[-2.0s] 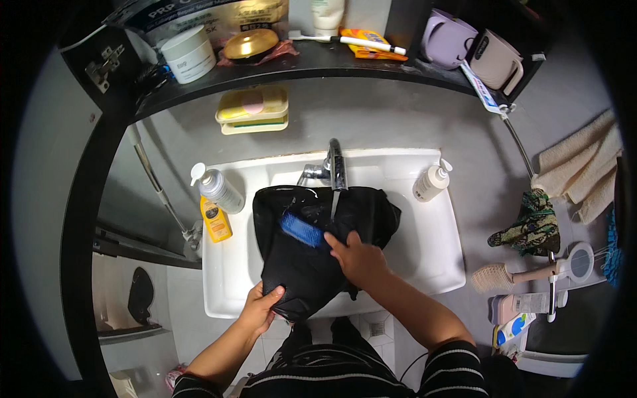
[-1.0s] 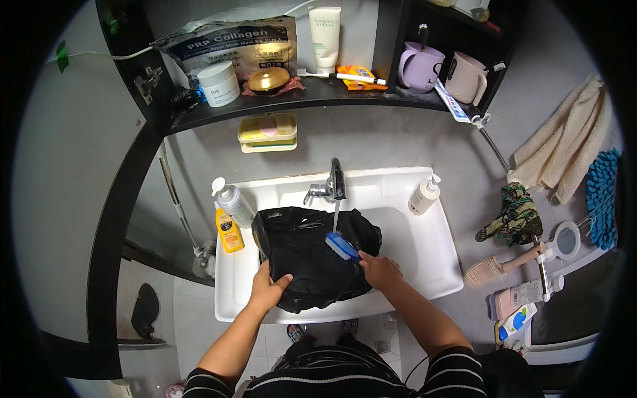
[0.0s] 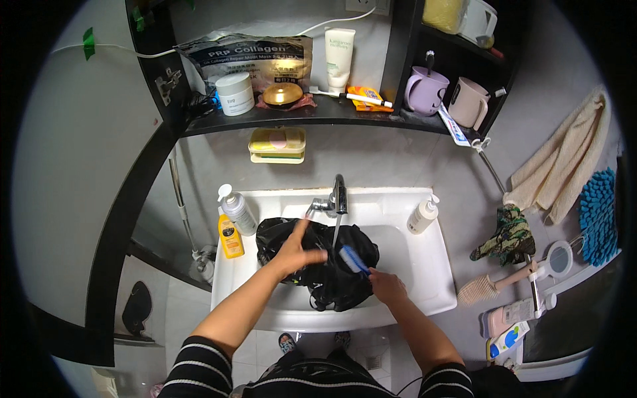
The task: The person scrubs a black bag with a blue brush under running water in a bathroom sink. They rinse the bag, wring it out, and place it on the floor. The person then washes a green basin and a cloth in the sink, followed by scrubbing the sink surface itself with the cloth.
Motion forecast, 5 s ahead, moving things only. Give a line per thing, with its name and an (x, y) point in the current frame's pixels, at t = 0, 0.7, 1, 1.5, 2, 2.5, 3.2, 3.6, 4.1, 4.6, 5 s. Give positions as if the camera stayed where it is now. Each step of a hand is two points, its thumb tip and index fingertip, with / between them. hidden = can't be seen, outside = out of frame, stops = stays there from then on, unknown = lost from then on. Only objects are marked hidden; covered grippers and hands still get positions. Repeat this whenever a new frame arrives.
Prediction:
black bag: (320, 261) (327, 258) (331, 270) (332, 267) (342, 269) (339, 271) (339, 265) (351, 260) (358, 260) (328, 279) (329, 281)
blue scrub brush: (359, 265) (359, 226) (327, 247) (340, 241) (357, 255) (349, 265) (322, 248) (356, 243) (355, 229) (368, 244) (348, 255)
left hand: (325, 254)/(302, 214) (303, 237)/(290, 233) (289, 239)/(269, 235) (298, 231)/(277, 237) (299, 235)/(289, 242) (288, 227)/(286, 239) (276, 240)/(278, 249) (324, 224)/(317, 224) (335, 226)/(334, 232) (269, 273)/(257, 258) (283, 264)/(279, 259)
right hand: (369, 279)/(372, 270) (378, 264)/(377, 241) (358, 258)/(351, 244) (357, 257)/(364, 240) (366, 283)/(360, 264) (352, 285)/(349, 270) (336, 278)/(327, 257) (361, 267)/(359, 254) (359, 260)/(359, 244) (372, 269)/(369, 256) (363, 280)/(354, 264)

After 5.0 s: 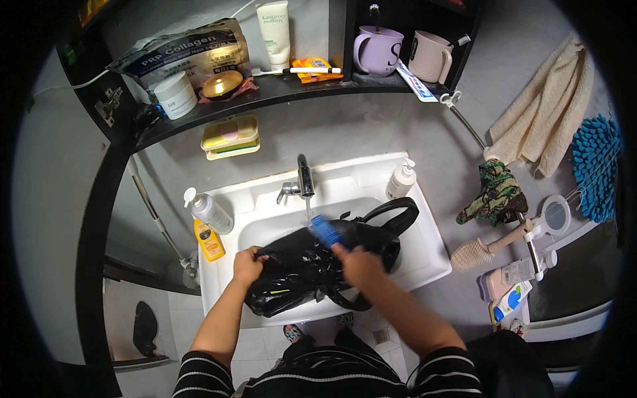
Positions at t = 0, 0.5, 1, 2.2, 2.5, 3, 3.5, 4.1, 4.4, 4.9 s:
black bag: (317, 265) (301, 254) (305, 256) (304, 253) (310, 258) (309, 262) (313, 259) (310, 259) (312, 251) (313, 252)
blue scrub brush: (328, 236) (382, 221) (343, 215) (347, 221) (307, 255) (306, 255) (308, 241) (325, 247) (285, 254) (271, 253)
left hand: (265, 256)/(262, 251) (239, 225)/(238, 228) (251, 227)/(234, 222) (269, 258)/(265, 233) (281, 284)/(272, 253) (280, 282)/(272, 260) (270, 268)/(240, 250) (246, 252)/(244, 256) (251, 221)/(251, 221) (256, 258)/(247, 246)
right hand: (349, 260)/(337, 245) (387, 243)/(382, 231) (354, 243)/(347, 229) (358, 246)/(352, 233) (325, 278)/(314, 266) (326, 274)/(316, 263) (331, 263)/(316, 250) (344, 269)/(334, 257) (310, 283)/(297, 270) (299, 278)/(284, 264)

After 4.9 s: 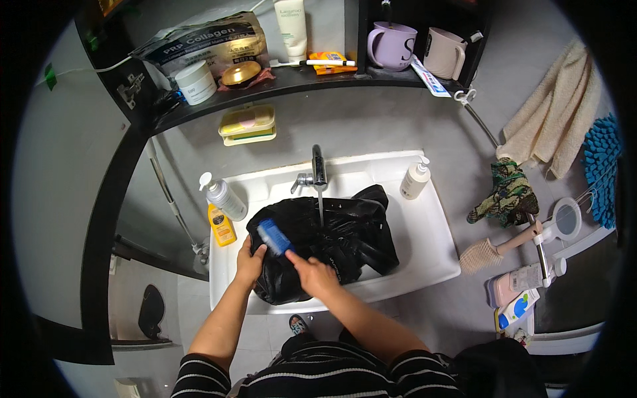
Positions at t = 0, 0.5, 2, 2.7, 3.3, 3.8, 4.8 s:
black bag: (320, 244) (320, 249) (321, 232) (320, 242) (319, 244) (294, 232) (296, 237)
blue scrub brush: (279, 241) (299, 228) (403, 177) (314, 233) (344, 232) (384, 238) (420, 235)
left hand: (264, 245)/(256, 233) (265, 257)/(264, 250) (287, 232)/(287, 225) (276, 240)/(267, 232) (273, 244)/(267, 238) (247, 236)/(245, 223) (256, 253)/(249, 243)
right hand: (305, 268)/(290, 253) (324, 253)/(311, 239) (397, 221)/(403, 208) (335, 253)/(338, 239) (351, 249)/(352, 239) (392, 265)/(392, 253) (348, 235)/(354, 226)

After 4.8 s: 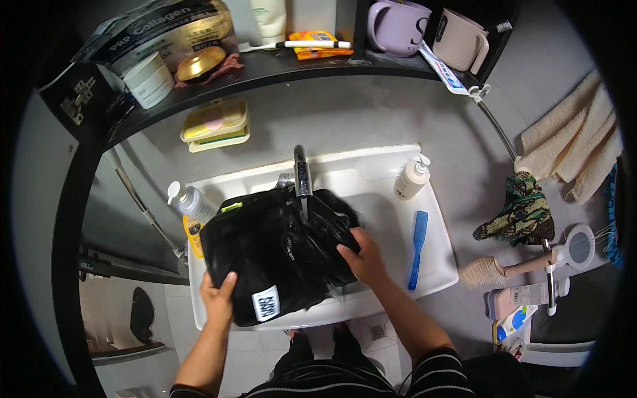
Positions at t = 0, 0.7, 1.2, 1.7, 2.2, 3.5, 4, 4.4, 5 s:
black bag: (279, 254) (312, 238) (306, 246) (311, 242) (314, 252) (298, 244) (309, 246) (321, 244) (319, 247)
left hand: (234, 274)/(227, 262) (309, 255)/(265, 230) (307, 262)/(267, 237) (312, 274)/(298, 238) (304, 264)/(288, 241) (240, 255)/(232, 251) (287, 291)/(273, 242) (295, 281)/(291, 261) (275, 248)/(264, 235)
right hand: (338, 248)/(345, 238) (294, 288)/(290, 282) (319, 248)/(314, 221) (346, 255)/(344, 213) (332, 273)/(324, 244) (352, 239)/(343, 218) (349, 253)/(327, 227) (328, 268)/(304, 241) (335, 229)/(344, 201)

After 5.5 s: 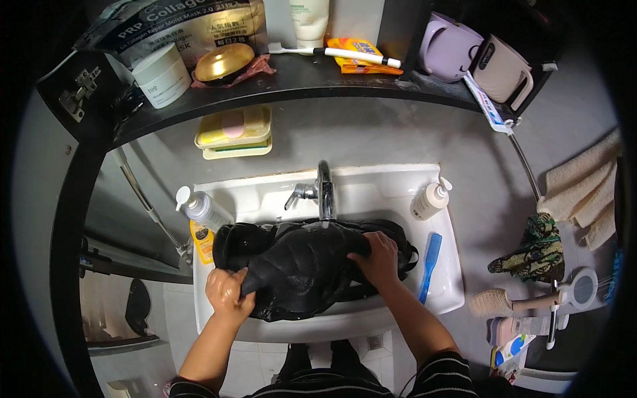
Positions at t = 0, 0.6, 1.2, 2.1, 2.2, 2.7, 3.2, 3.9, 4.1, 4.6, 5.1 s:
black bag: (309, 267) (298, 268) (300, 266) (328, 273) (331, 271) (334, 273) (318, 268) (324, 275) (321, 274) (336, 272) (327, 263)
left hand: (251, 284)/(247, 275) (302, 292)/(303, 280) (261, 269)/(234, 252) (322, 285)/(325, 262) (341, 288)/(341, 261) (303, 280)/(316, 290) (234, 265)/(222, 242) (334, 286)/(311, 255) (334, 281)/(310, 253) (295, 263)/(300, 223) (305, 293)/(301, 247)
right hand: (350, 256)/(363, 234) (334, 278)/(334, 254) (288, 260)/(304, 221) (342, 253)/(346, 234) (338, 246)/(351, 229) (345, 248)/(332, 247) (393, 245)/(377, 245) (358, 283)/(371, 261) (359, 279)/(367, 262) (369, 271)/(354, 261) (357, 301)/(361, 251)

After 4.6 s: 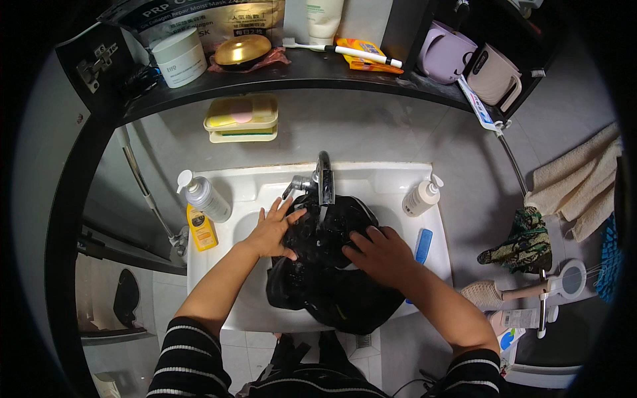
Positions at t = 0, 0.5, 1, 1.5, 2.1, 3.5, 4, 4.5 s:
black bag: (330, 261) (321, 252) (326, 258) (320, 259) (310, 270) (315, 255) (329, 258) (334, 253)
left hand: (291, 252)/(297, 212) (299, 282)/(296, 236) (309, 286)/(311, 246) (300, 276)/(292, 248) (271, 297)/(270, 272) (303, 227)/(289, 200) (306, 292)/(285, 234) (274, 275)/(264, 255)
right hand: (363, 259)/(349, 249) (350, 290)/(355, 242) (334, 272)/(344, 248) (318, 244)/(323, 235) (338, 294)/(339, 247) (368, 252)/(388, 243) (371, 243)/(382, 244) (261, 289)/(264, 270)

